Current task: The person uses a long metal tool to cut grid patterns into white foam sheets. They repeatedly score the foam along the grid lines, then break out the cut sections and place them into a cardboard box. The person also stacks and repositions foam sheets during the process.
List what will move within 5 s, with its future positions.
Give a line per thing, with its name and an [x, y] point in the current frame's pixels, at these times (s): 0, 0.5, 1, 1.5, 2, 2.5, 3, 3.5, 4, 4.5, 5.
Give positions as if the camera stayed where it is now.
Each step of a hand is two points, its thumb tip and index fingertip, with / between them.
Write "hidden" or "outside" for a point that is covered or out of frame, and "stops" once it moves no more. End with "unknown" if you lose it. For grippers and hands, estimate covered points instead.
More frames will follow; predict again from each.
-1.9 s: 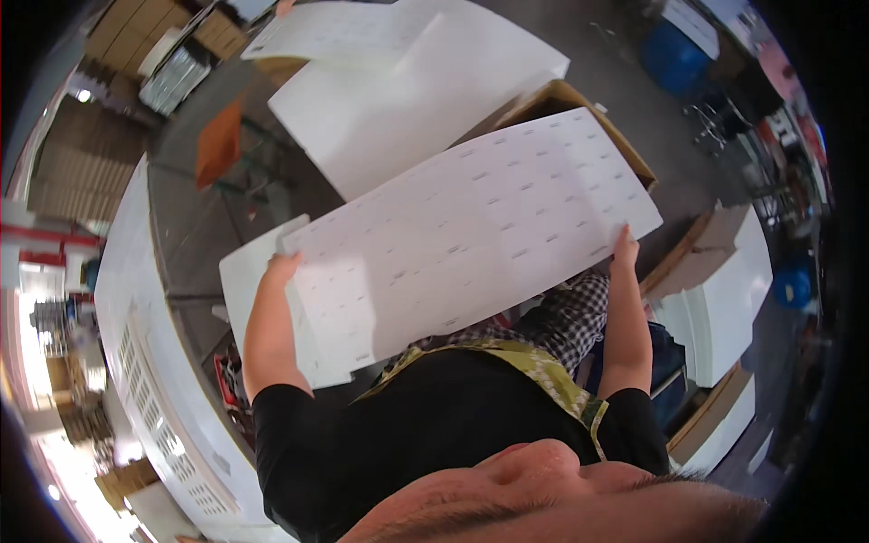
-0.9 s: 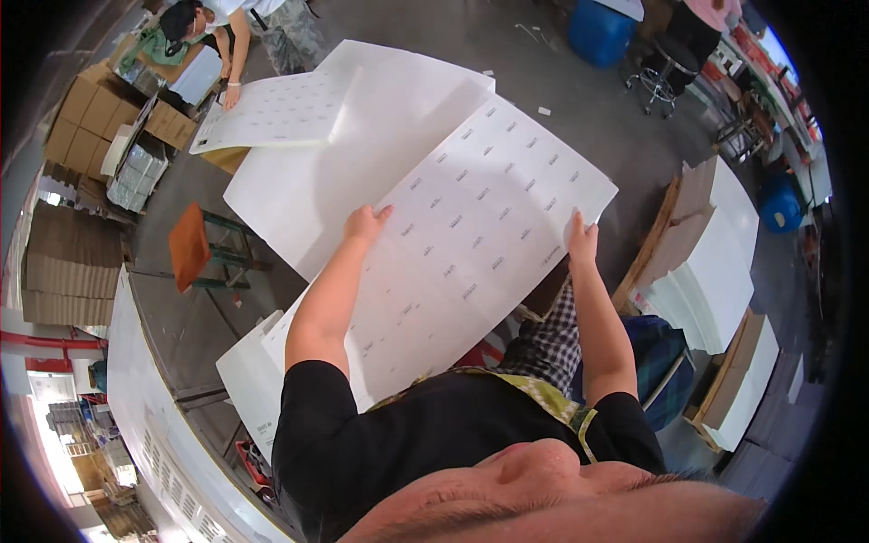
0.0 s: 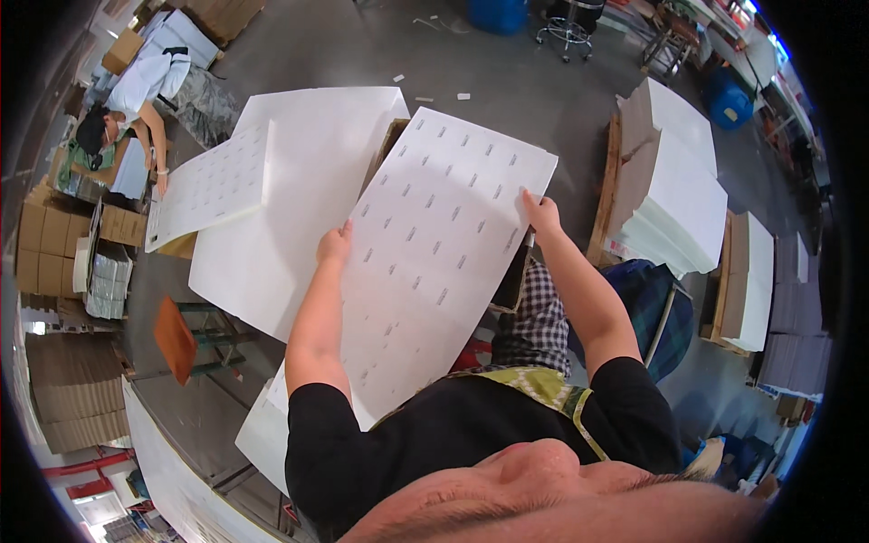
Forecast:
stack of white die-cut sheets: [421, 258] [424, 255] [418, 264] [419, 270] [417, 280] [415, 276] [416, 278] [413, 279] stops
long metal pick hammer: [660, 329] [660, 329] [656, 329] [556, 276] [514, 251] [601, 269] [502, 266] [495, 222] [475, 227] [453, 233] [492, 216]
left hand: [349, 221]/[343, 238] [350, 219]/[343, 232] [350, 211]/[340, 221] [358, 209]/[351, 213] stops
right hand: [523, 191]/[523, 200] [564, 223]/[576, 228] [640, 358]/[654, 356] [574, 318]/[572, 327] [549, 302]/[548, 310] [560, 307]/[557, 311] [536, 310]/[543, 312] [527, 287]/[531, 292] [523, 291]/[528, 293] [501, 273]/[508, 273] [508, 266]/[510, 268]

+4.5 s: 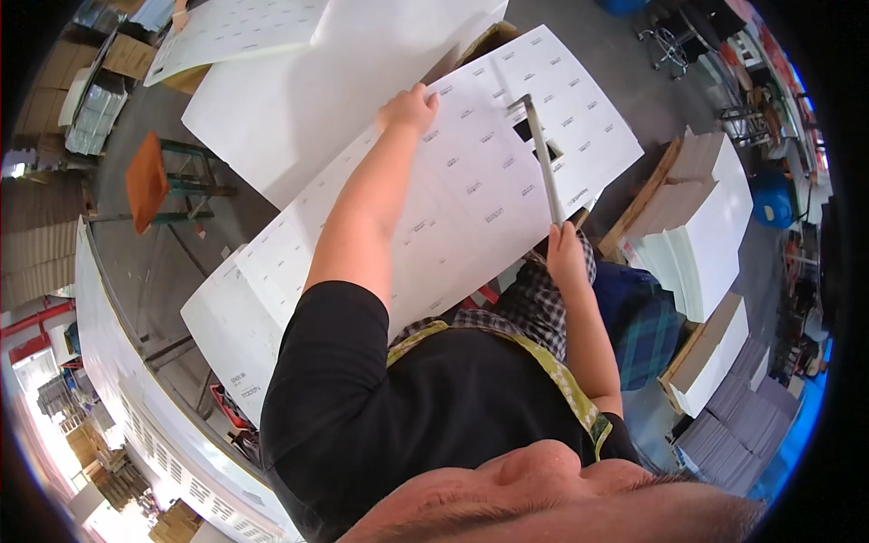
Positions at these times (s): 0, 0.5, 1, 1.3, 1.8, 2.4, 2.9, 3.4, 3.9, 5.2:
long metal pick hammer: [545, 166] [608, 176] [525, 136] [584, 144] [542, 113] [549, 129] [615, 186] [588, 182] [554, 207] [534, 217]
left hand: [433, 95]/[416, 95] [431, 97]/[416, 96] [435, 97]/[420, 96] [435, 97]/[420, 98] [435, 99]/[420, 98] [434, 97]/[419, 98] [426, 92]/[417, 101] [426, 92]/[417, 99] [426, 93]/[417, 100] [462, 121]/[450, 120]
right hand: [559, 227]/[562, 231] [577, 226]/[574, 228] [557, 195]/[557, 200] [554, 191]/[560, 196] [552, 179]/[556, 188] [548, 202]/[548, 210] [548, 236]/[548, 230] [559, 263]/[556, 263] [540, 255]/[547, 258] [558, 281]/[556, 283]

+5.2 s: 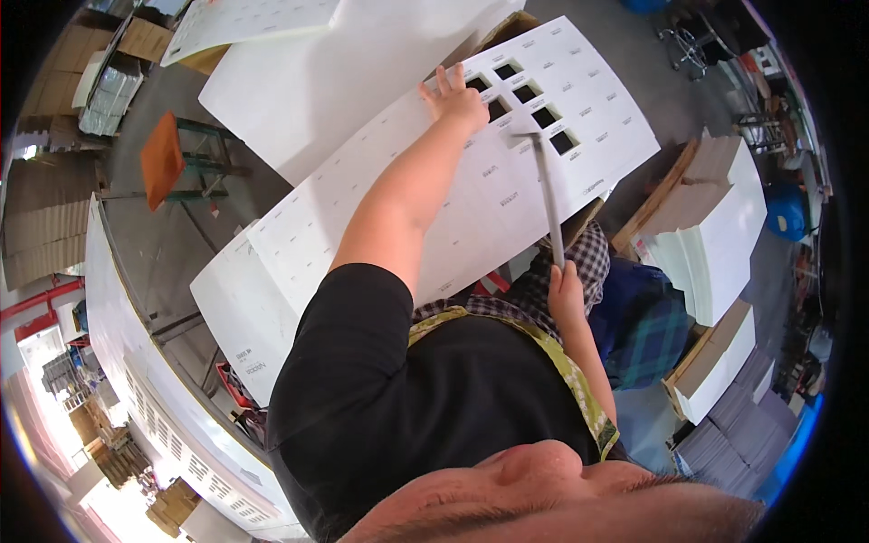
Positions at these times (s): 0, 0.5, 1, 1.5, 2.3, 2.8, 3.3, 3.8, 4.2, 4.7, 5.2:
long metal pick hammer: [550, 206] [630, 235] [545, 201] [582, 229] [628, 284] [596, 269] [618, 296] [574, 257] [592, 262] [634, 293] [661, 318]
left hand: [483, 106]/[470, 105] [483, 106]/[471, 102] [483, 104]/[471, 100] [481, 106]/[468, 101] [480, 105]/[467, 100] [522, 160]/[528, 146] [521, 164]/[509, 163] stops
right hand: [571, 273]/[569, 274] [580, 278]/[581, 278] [561, 261]/[565, 264] [576, 299]/[579, 304] [575, 303]/[576, 303] [581, 324]/[581, 324] [580, 335]/[580, 331] [571, 315]/[574, 315] [575, 319]/[576, 320] [591, 335]/[589, 331] [596, 306]/[596, 307]

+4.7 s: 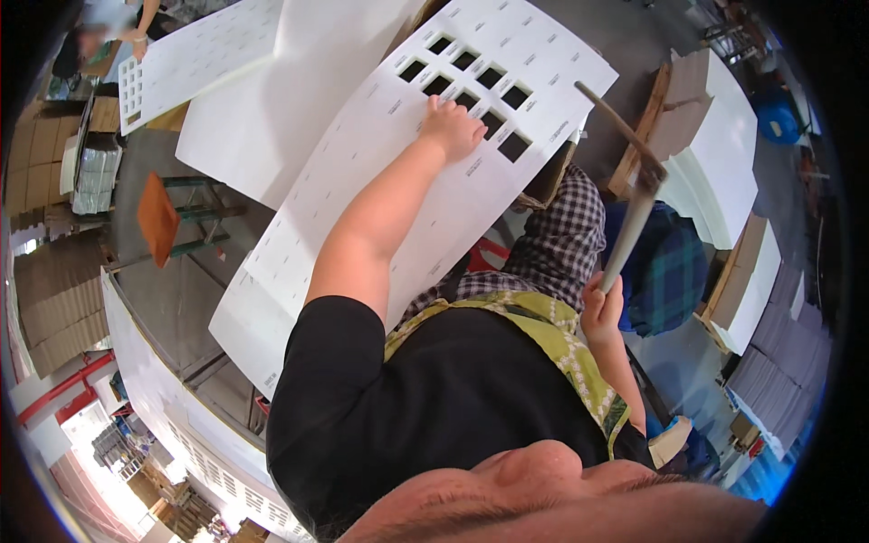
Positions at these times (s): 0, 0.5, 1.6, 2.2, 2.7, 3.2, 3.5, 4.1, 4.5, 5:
long metal pick hammer: [630, 231] [668, 251] [662, 158] [585, 160] [591, 123] [669, 142] [677, 120] [579, 88] [624, 48] [558, 86]
right hand: [595, 286]/[594, 282] [595, 255]/[597, 256] [623, 218]/[621, 222] [597, 213]/[599, 218] [594, 190]/[596, 195] [611, 194]/[610, 195] [613, 167]/[607, 167] [586, 154]/[591, 162] [592, 126]/[590, 130] [566, 128]/[573, 135]

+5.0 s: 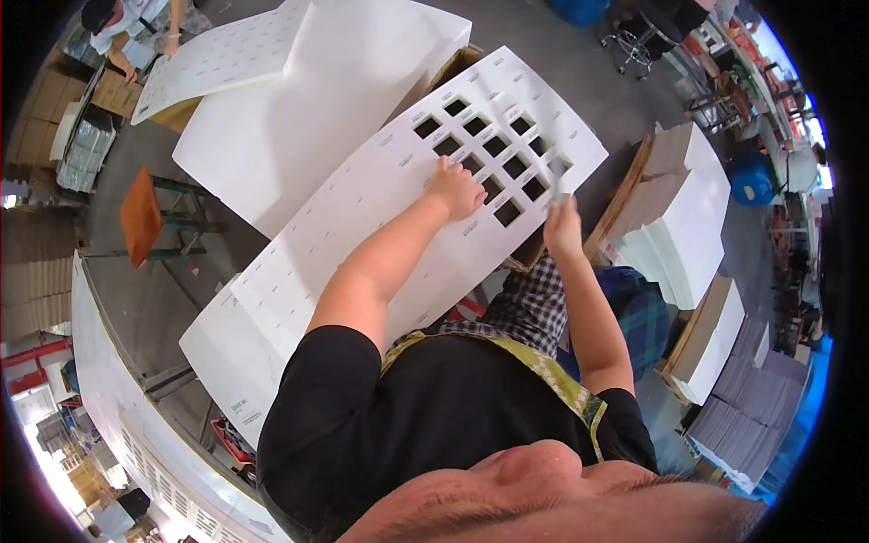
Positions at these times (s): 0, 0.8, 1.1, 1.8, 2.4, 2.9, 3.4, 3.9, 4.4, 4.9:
long metal pick hammer: [551, 160] [532, 104] [520, 112] [532, 106] [571, 87] [529, 115] [544, 93] [534, 109] [541, 107] [536, 102]
right hand: [553, 199]/[558, 204] [540, 161]/[544, 170] [537, 161]/[539, 173] [546, 144]/[549, 153] [555, 145]/[557, 152] [546, 153]/[554, 158] [549, 146]/[552, 157] [553, 147]/[557, 157] [556, 152]/[562, 161] [559, 146]/[566, 153]

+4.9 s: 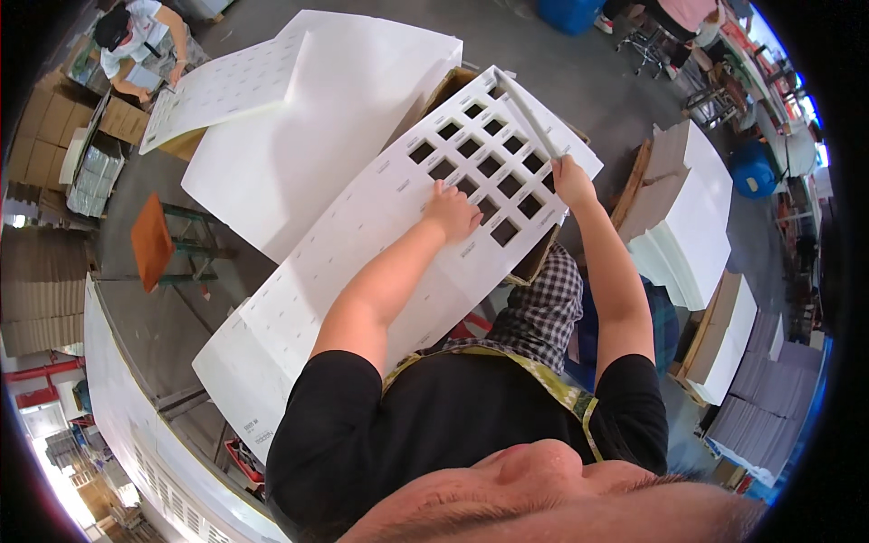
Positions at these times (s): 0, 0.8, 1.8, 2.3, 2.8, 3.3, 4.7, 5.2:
long metal pick hammer: [530, 118] [586, 140] [586, 120] [600, 154] [594, 187] [624, 197] [641, 200] [621, 231]
right hand: [555, 160]/[563, 167] [582, 186]/[585, 190] [579, 182]/[575, 191] [586, 215]/[587, 220] [583, 217]/[585, 220] [598, 238]/[598, 240] [611, 249]/[608, 251] [604, 267]/[604, 267]

